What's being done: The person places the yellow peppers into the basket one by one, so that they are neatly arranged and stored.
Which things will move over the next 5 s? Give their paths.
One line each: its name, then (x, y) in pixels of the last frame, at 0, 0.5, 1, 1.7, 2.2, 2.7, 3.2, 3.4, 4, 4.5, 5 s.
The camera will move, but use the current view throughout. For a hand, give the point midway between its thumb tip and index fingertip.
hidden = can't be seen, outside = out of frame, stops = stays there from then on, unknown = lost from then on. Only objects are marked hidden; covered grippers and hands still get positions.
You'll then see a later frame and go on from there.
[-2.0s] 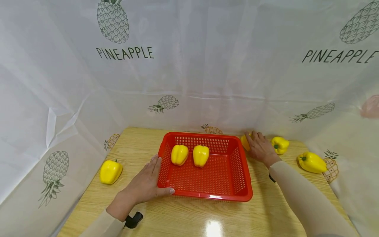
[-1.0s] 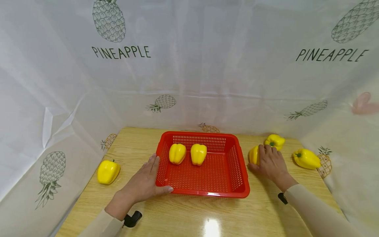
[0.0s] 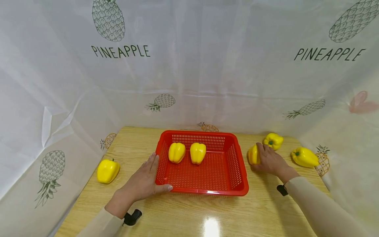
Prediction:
yellow bell pepper: (253, 155) (255, 153) (254, 151) (249, 140) (233, 138) (222, 142) (218, 150) (217, 152) (215, 155) stops
right hand: (257, 157) (259, 156) (259, 153) (254, 142) (238, 137) (224, 143) (221, 151) (219, 153) (217, 157) stops

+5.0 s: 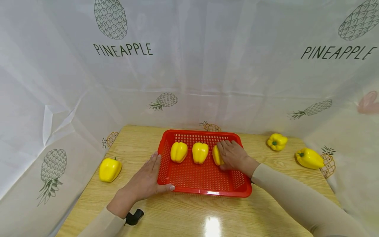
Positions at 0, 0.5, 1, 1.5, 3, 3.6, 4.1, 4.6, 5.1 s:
yellow bell pepper: (310, 159) (310, 159) (310, 159) (310, 159) (310, 159) (306, 157) (306, 157) (305, 159) (302, 161)
right hand: (220, 157) (220, 157) (219, 156) (220, 153) (290, 148) (309, 156) (312, 159) (313, 158) (308, 162)

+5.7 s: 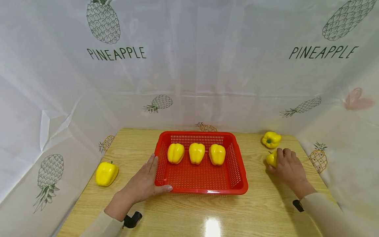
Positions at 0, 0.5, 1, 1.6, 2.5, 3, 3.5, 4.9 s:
yellow bell pepper: (273, 159) (262, 162) (261, 164) (260, 166) (259, 166) (261, 161) (260, 158) (211, 143)
right hand: (279, 162) (268, 164) (266, 169) (266, 169) (265, 169) (267, 164) (265, 160) (215, 146)

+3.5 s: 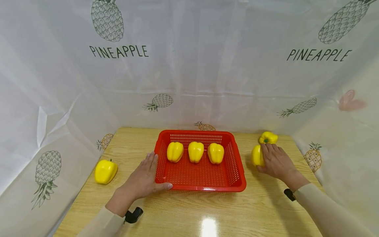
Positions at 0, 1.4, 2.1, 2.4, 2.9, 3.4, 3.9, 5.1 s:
yellow bell pepper: (258, 156) (211, 141) (179, 158) (174, 163) (172, 168) (170, 170) stops
right hand: (263, 158) (215, 144) (181, 161) (176, 167) (173, 171) (172, 174) stops

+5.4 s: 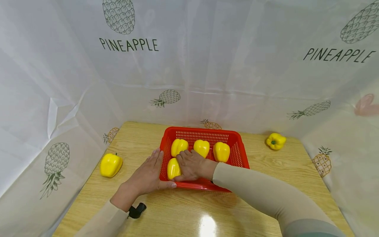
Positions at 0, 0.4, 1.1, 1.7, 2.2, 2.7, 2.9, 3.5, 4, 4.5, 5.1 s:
right hand: (176, 171) (176, 171) (177, 168) (191, 155) (225, 137) (257, 136) (266, 137) (280, 139) (281, 141) (280, 142) (284, 147)

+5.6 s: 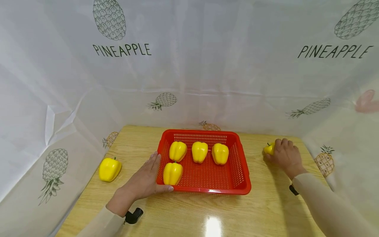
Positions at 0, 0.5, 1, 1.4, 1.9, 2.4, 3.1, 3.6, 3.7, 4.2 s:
yellow bell pepper: (269, 150) (264, 156) (264, 158) (265, 158) (268, 162) (267, 162) (262, 162) (265, 157) (263, 156) (257, 152)
right hand: (276, 152) (270, 158) (269, 160) (271, 161) (277, 160) (273, 162) (270, 163) (272, 158) (271, 157) (265, 151)

